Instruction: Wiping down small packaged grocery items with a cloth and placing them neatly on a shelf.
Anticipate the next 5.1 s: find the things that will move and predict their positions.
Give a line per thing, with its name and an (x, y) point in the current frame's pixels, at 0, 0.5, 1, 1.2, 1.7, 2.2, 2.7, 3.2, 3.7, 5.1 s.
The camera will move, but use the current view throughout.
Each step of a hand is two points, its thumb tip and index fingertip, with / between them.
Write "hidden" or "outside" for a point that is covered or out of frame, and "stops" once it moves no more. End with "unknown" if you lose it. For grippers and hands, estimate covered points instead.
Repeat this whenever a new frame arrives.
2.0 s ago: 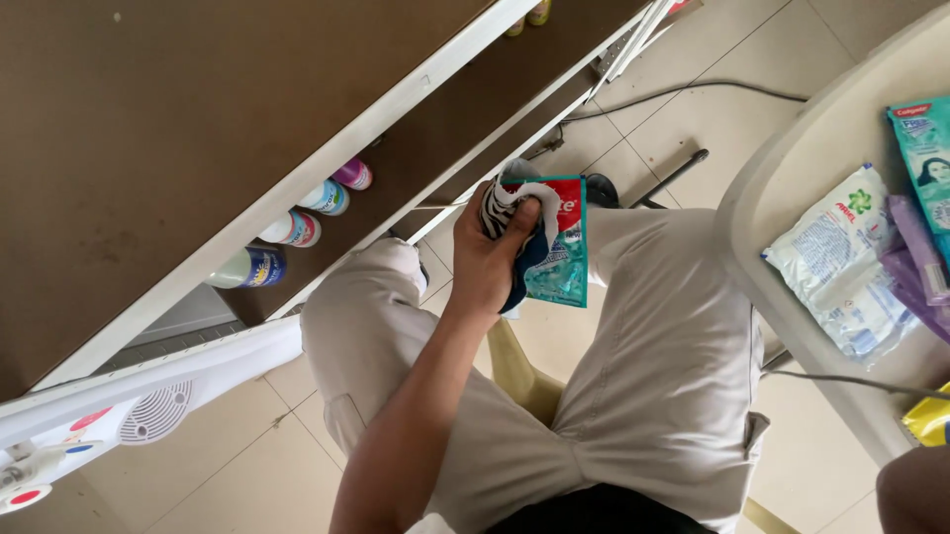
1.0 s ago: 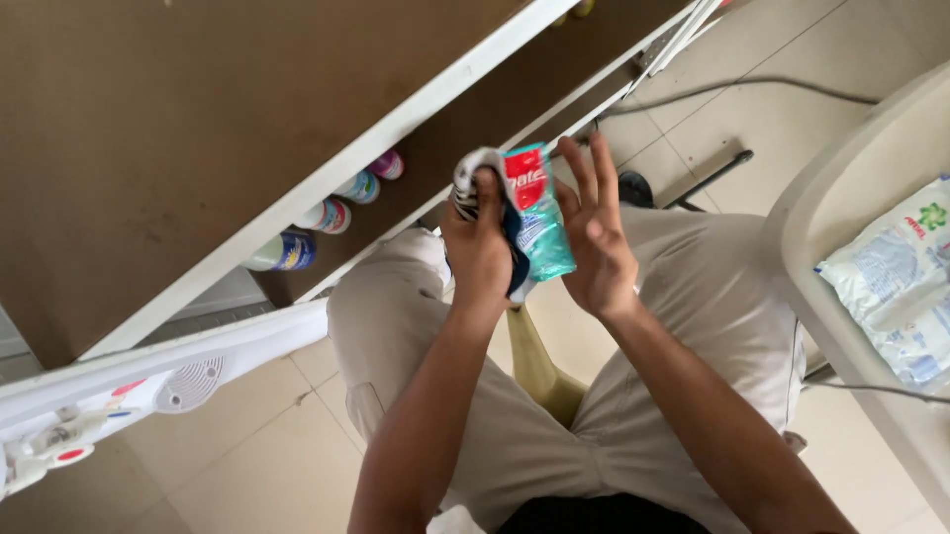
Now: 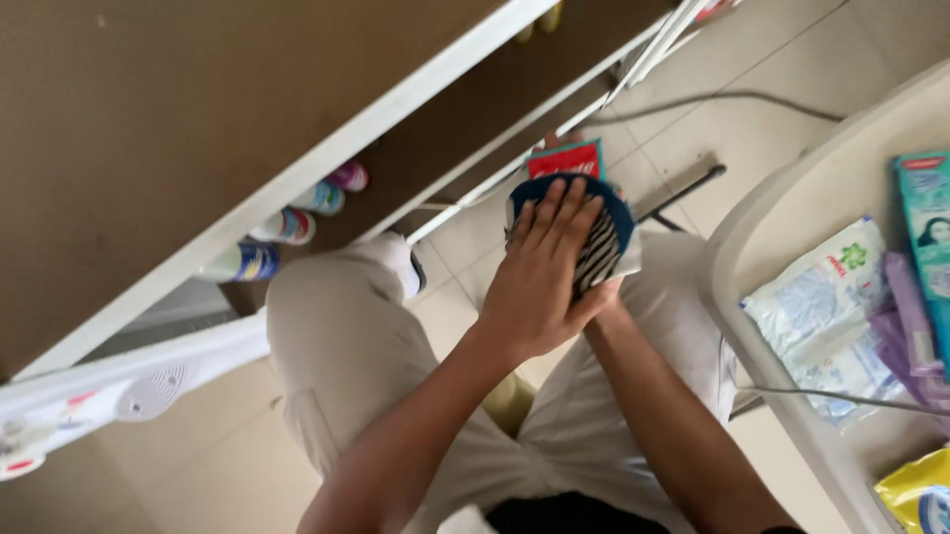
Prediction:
navy and white striped cloth: (585, 231) (559, 225) (546, 218) (552, 226) (545, 242) (528, 222) (521, 214) (544, 226) (533, 238) (542, 218)
teal and red Colgate sachet: (570, 185) (564, 207) (556, 205) (549, 184) (554, 193) (553, 193) (550, 201) (539, 174) (555, 193) (562, 196)
left hand: (609, 273)/(588, 188) (578, 269)/(568, 184) (559, 278)/(574, 196) (565, 281)/(588, 205) (555, 294)/(589, 243) (544, 273)/(571, 217) (534, 254)/(556, 185) (554, 276)/(594, 215) (549, 290)/(590, 244) (551, 259)/(560, 170)
right hand: (618, 215)/(570, 195) (626, 191)/(558, 176) (622, 197)/(550, 188) (633, 172)/(550, 162) (633, 175)/(559, 130) (632, 176)/(556, 122) (611, 173)/(532, 134) (633, 149)/(538, 131) (640, 172)/(531, 168) (586, 207)/(551, 194)

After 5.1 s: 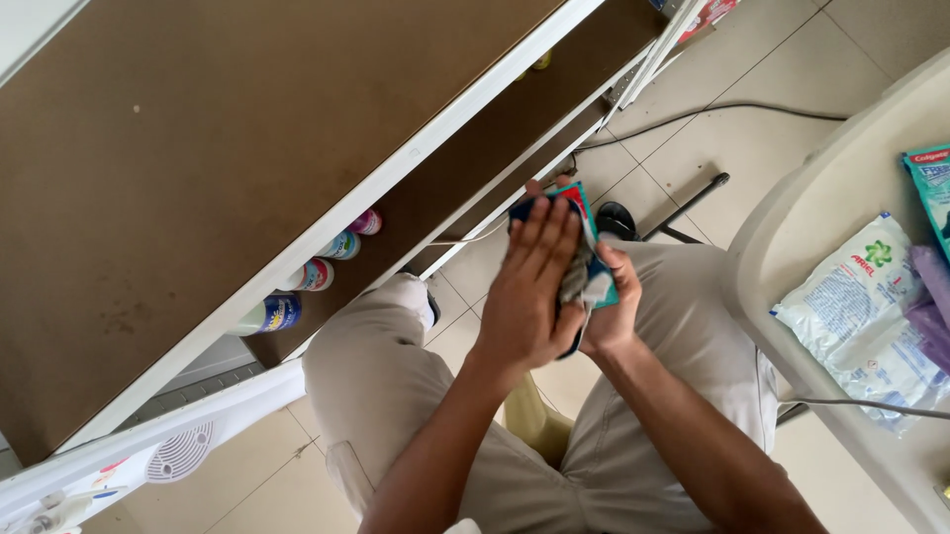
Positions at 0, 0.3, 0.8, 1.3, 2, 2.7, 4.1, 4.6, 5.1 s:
navy and white striped cloth: (564, 264) (571, 256) (541, 224) (606, 294) (593, 267) (580, 274) (539, 263) (569, 248) (565, 243)
teal and red Colgate sachet: (579, 237) (575, 255) (569, 290) (591, 221) (569, 212) (553, 216) (553, 226) (583, 232) (568, 216)
left hand: (577, 302)/(577, 218) (588, 273)/(560, 194) (553, 222)/(525, 171) (631, 319)/(612, 247) (615, 281)/(580, 215) (623, 298)/(630, 239) (555, 264)/(560, 248) (597, 282)/(570, 215) (601, 270)/(568, 206)
right hand: (604, 246)/(567, 236) (629, 228)/(554, 212) (638, 254)/(535, 234) (683, 222)/(589, 170) (614, 265)/(612, 240) (645, 237)/(566, 207) (624, 208)/(555, 201) (628, 223)/(583, 216) (621, 238)/(565, 201)

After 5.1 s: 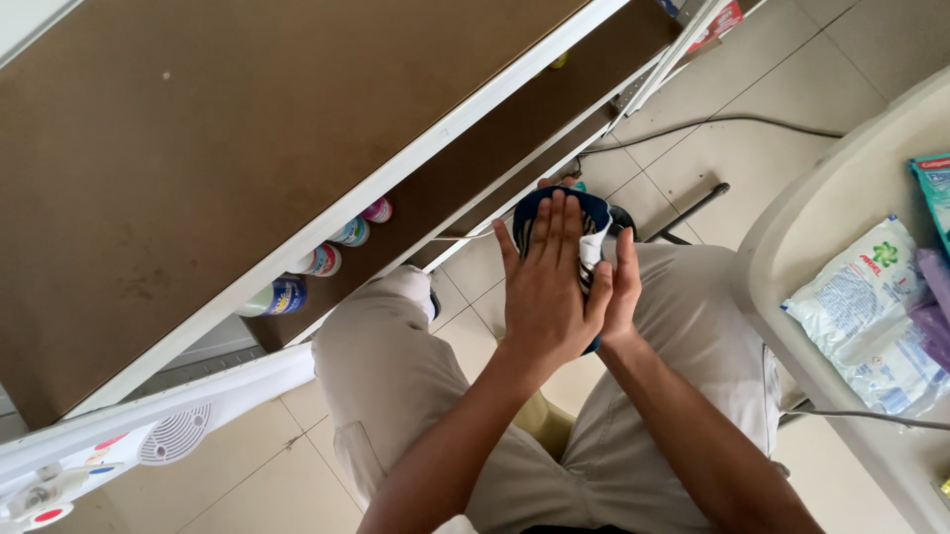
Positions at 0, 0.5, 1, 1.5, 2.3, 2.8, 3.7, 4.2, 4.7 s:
navy and white striped cloth: (573, 242) (577, 256) (581, 251) (572, 239) (579, 277) (578, 269) (569, 275) (563, 266) (581, 249)
teal and red Colgate sachet: (576, 215) (556, 216) (557, 214) (571, 216) (594, 220) (584, 225) (594, 220) (600, 220) (590, 220)
left hand: (608, 269)/(576, 205) (607, 276)/(586, 209) (607, 274)/(591, 205) (603, 269)/(589, 200) (591, 304)/(617, 261) (593, 305)/(617, 261) (584, 321)/(610, 282) (579, 314)/(605, 271) (595, 283)/(594, 215)
right hand: (628, 237)/(573, 201) (631, 241)/(573, 207) (591, 250)/(593, 196) (626, 235)/(564, 202) (687, 212)/(592, 161) (676, 220)/(578, 171) (622, 278)/(633, 193) (689, 207)/(586, 164) (659, 204)/(581, 196)

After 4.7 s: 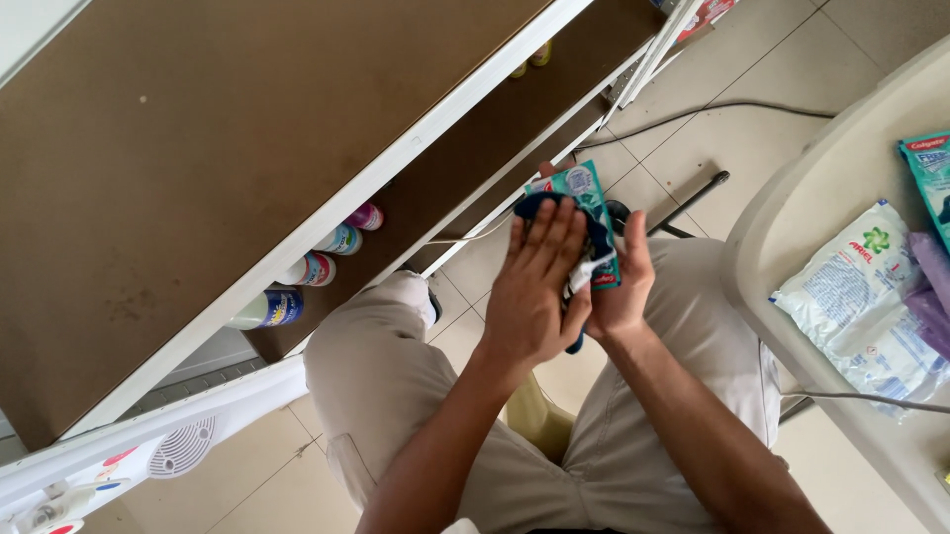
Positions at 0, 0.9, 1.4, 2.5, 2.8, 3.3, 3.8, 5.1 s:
navy and white striped cloth: (572, 249) (549, 236) (562, 236) (487, 220) (465, 221) (523, 276) (521, 248) (477, 334)
teal and red Colgate sachet: (579, 220) (577, 235) (590, 258) (532, 301) (530, 284) (529, 240) (560, 294) (486, 277)
left hand: (587, 283)/(583, 215) (579, 267)/(553, 203) (592, 269)/(568, 196) (500, 195)/(476, 176) (483, 202)/(468, 186) (526, 270)/(527, 252) (551, 276)/(509, 205) (421, 255)/(461, 231)
right hand: (648, 202)/(569, 196) (601, 224)/(573, 229) (609, 226)/(569, 211) (550, 283)/(509, 274) (551, 271)/(512, 259) (588, 213)/(550, 204) (573, 261)/(539, 241) (475, 323)/(422, 264)

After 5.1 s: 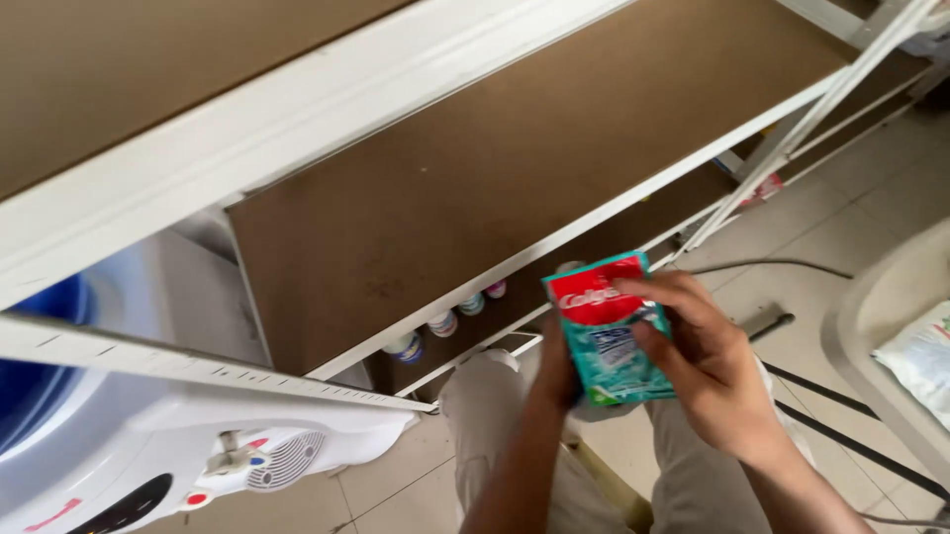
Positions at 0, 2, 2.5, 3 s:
navy and white striped cloth: (572, 393) (664, 381) (502, 357) (318, 450)
teal and red Colgate sachet: (612, 332) (732, 411) (613, 348) (419, 380)
left hand: (542, 318)/(568, 309) (693, 395)/(682, 342) (552, 343)/(535, 297) (349, 395)/(332, 359)
right hand: (638, 337)/(615, 291) outside unknown

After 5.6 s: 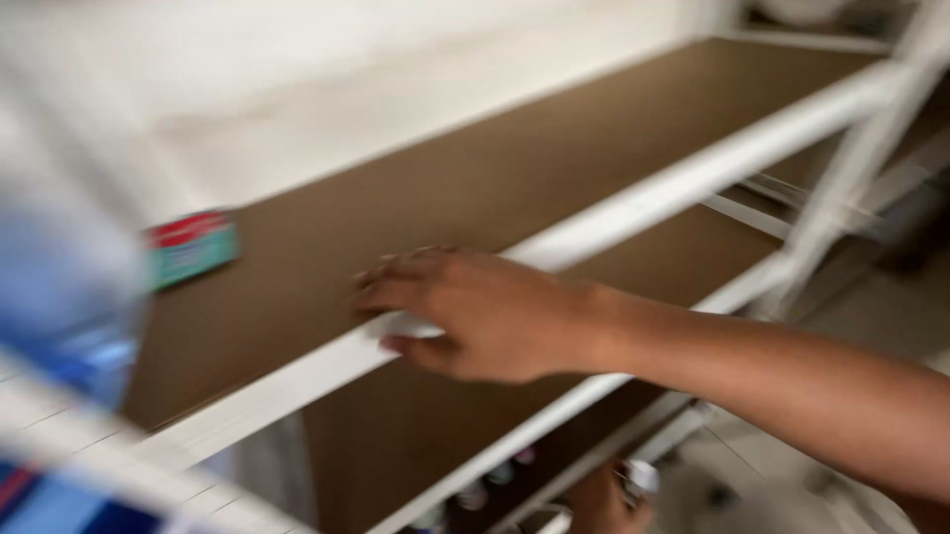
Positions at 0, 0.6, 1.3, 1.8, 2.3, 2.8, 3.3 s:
navy and white striped cloth: hidden (579, 500) (548, 501) (622, 500) (605, 462) (683, 477) (654, 447)
teal and red Colgate sachet: hidden outside (934, 435) (801, 457) (664, 457) (671, 451) (675, 456)
right hand: (384, 348)/(362, 316) outside (944, 475)/outside (841, 463)/(816, 442) (688, 452)/(674, 444) (711, 483)/(695, 469) (697, 471)/(675, 457)

